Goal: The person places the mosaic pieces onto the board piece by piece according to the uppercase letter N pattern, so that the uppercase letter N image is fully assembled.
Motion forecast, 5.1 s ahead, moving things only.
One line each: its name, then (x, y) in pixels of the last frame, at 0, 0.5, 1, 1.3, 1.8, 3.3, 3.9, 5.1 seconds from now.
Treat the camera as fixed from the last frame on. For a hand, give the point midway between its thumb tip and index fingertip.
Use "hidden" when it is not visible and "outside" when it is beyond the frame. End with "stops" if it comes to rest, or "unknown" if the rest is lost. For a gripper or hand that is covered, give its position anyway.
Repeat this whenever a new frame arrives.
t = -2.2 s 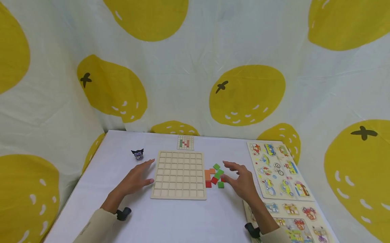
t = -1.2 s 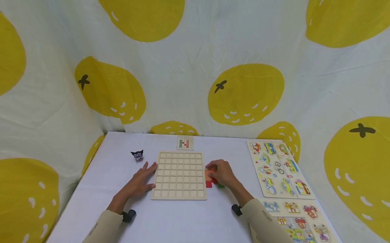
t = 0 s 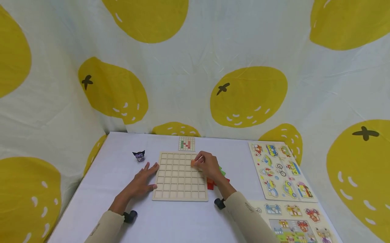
orange square tile: hidden hidden hidden hidden hidden (206, 174) (191, 173) (189, 174)
right hand: (198, 162) (193, 165) (194, 168) (198, 165) (215, 171) (210, 173) (197, 173) (210, 176)

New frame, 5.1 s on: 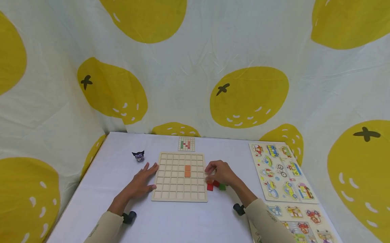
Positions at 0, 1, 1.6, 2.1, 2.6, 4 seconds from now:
orange square tile: (210, 181) (210, 180) (202, 181) (192, 181) (187, 180) (188, 181)
right hand: (209, 177) (212, 181) (206, 180) (196, 180) (192, 181) (212, 189)

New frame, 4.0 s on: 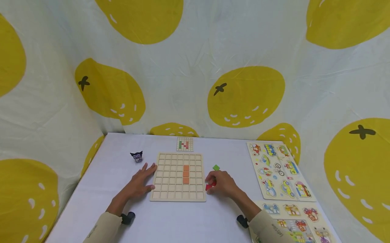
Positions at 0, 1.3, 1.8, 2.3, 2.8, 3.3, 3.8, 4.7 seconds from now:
red square tile: (209, 187) (196, 187) (187, 185) stops
red square tile: (215, 183) (215, 183) (215, 183) (215, 183) (215, 183) (215, 183) (214, 183) (200, 182)
right hand: (210, 189) (201, 185) (192, 185) (190, 187) (197, 187) (218, 182) (217, 186) (204, 182)

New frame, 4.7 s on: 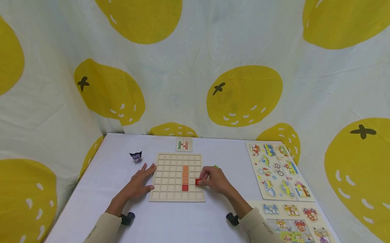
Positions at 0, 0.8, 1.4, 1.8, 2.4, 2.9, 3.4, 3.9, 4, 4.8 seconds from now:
red square tile: (199, 182) (183, 179) (178, 181) stops
red square tile: (224, 181) (224, 181) (224, 181) (224, 181) (224, 181) (223, 182) (220, 182) (204, 177) (200, 177) (177, 178)
right hand: (203, 182) (188, 179) (183, 181) (189, 178) (218, 176) (227, 181) (223, 183) (208, 177) (204, 176) (181, 178)

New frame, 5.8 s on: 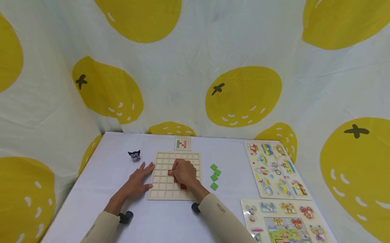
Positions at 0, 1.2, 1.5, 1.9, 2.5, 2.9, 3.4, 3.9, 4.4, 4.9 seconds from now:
green square tile: (214, 167) (214, 167) (214, 167) (212, 166) (198, 164) (184, 164) (170, 167) (166, 167) stops
right hand: (175, 172) (216, 163) (216, 166) (215, 168) (202, 162) (189, 163) (175, 166) (170, 166) (169, 167) (185, 165)

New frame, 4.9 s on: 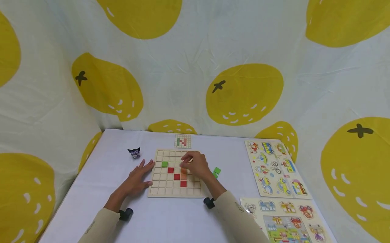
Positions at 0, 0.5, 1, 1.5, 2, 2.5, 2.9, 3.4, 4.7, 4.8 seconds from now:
green square tile: (217, 171) (217, 171) (217, 171) (216, 171) (211, 171) (188, 167) (172, 169) (164, 170) stops
right hand: (184, 163) (210, 167) (221, 171) (220, 172) (216, 168) (194, 165) (177, 168) (170, 170) (181, 167) (187, 167)

